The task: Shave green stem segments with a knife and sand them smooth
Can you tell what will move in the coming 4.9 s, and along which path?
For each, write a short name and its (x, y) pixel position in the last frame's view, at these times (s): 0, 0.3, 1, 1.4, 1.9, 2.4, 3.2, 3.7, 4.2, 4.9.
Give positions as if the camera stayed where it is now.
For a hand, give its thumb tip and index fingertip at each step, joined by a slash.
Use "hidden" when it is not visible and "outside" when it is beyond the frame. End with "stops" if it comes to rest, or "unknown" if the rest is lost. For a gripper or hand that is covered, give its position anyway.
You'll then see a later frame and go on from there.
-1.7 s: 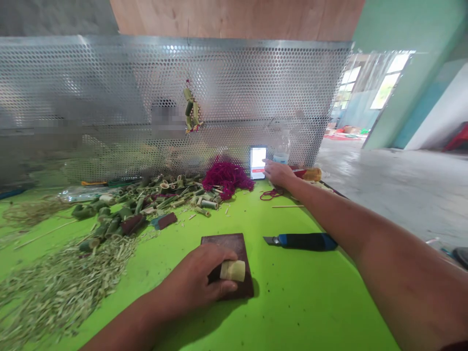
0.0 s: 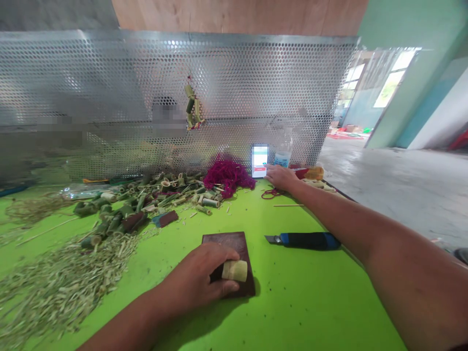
short pale green stem segment: (235, 270) (235, 271) (235, 270) (235, 258) (231, 266) (257, 238) (253, 242) (261, 243) (244, 254) (241, 256)
left hand: (232, 286)/(236, 263) (232, 287)/(237, 268) (233, 286)/(237, 265) (233, 270)/(237, 249) (253, 300)/(256, 261) (219, 267)/(228, 236) (223, 275)/(231, 241) (225, 270)/(233, 241) (226, 284)/(235, 240) (227, 285)/(233, 236)

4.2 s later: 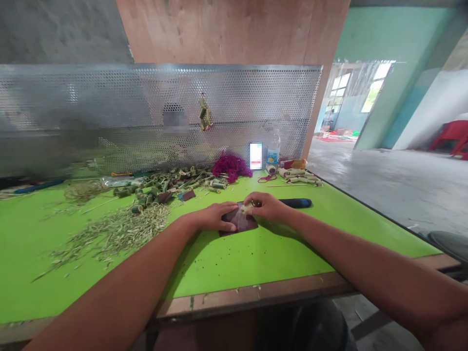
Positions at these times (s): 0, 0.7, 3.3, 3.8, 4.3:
right hand: (247, 211)/(244, 207) (244, 219)/(237, 215) (244, 215)/(241, 215) stops

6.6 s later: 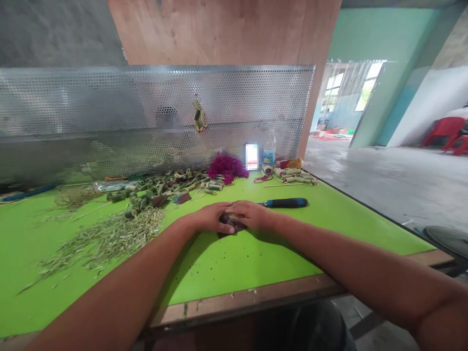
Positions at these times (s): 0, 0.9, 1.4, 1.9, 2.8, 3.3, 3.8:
short pale green stem segment: (234, 217) (239, 209) (238, 210) (241, 206) (246, 196) (235, 218) (236, 218)

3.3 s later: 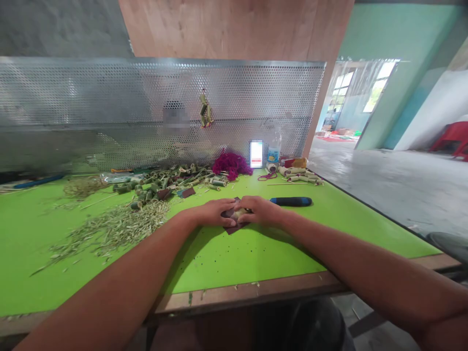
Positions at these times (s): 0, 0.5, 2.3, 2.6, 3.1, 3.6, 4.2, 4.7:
short pale green stem segment: (238, 214) (239, 213) (239, 211) (243, 216) (253, 193) (249, 198) (239, 212) (240, 204)
right hand: (240, 216)/(234, 209) (239, 212)/(234, 207) (240, 214)/(232, 210) (243, 216)/(236, 213) (257, 185)/(253, 197) (249, 195)/(246, 203) (239, 212)/(233, 209) (241, 207)/(239, 202)

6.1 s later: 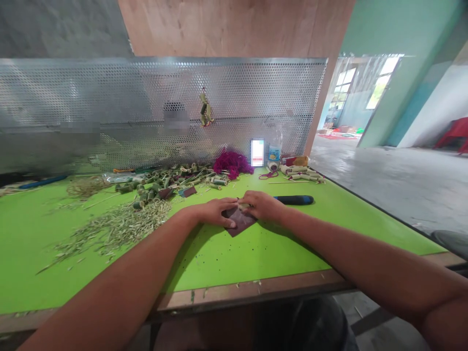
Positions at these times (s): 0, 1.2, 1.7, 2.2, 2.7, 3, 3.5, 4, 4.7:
short pale green stem segment: (244, 207) (240, 213) (239, 215) (240, 215) (242, 212) (241, 215) (240, 214) (243, 209) (251, 195)
right hand: (242, 214)/(235, 212) (242, 213)/(234, 209) (241, 214)/(233, 212) (242, 213)/(234, 211) (242, 213)/(236, 211) (243, 214)/(236, 211) (243, 213)/(235, 209) (243, 213)/(236, 210) (253, 190)/(247, 195)

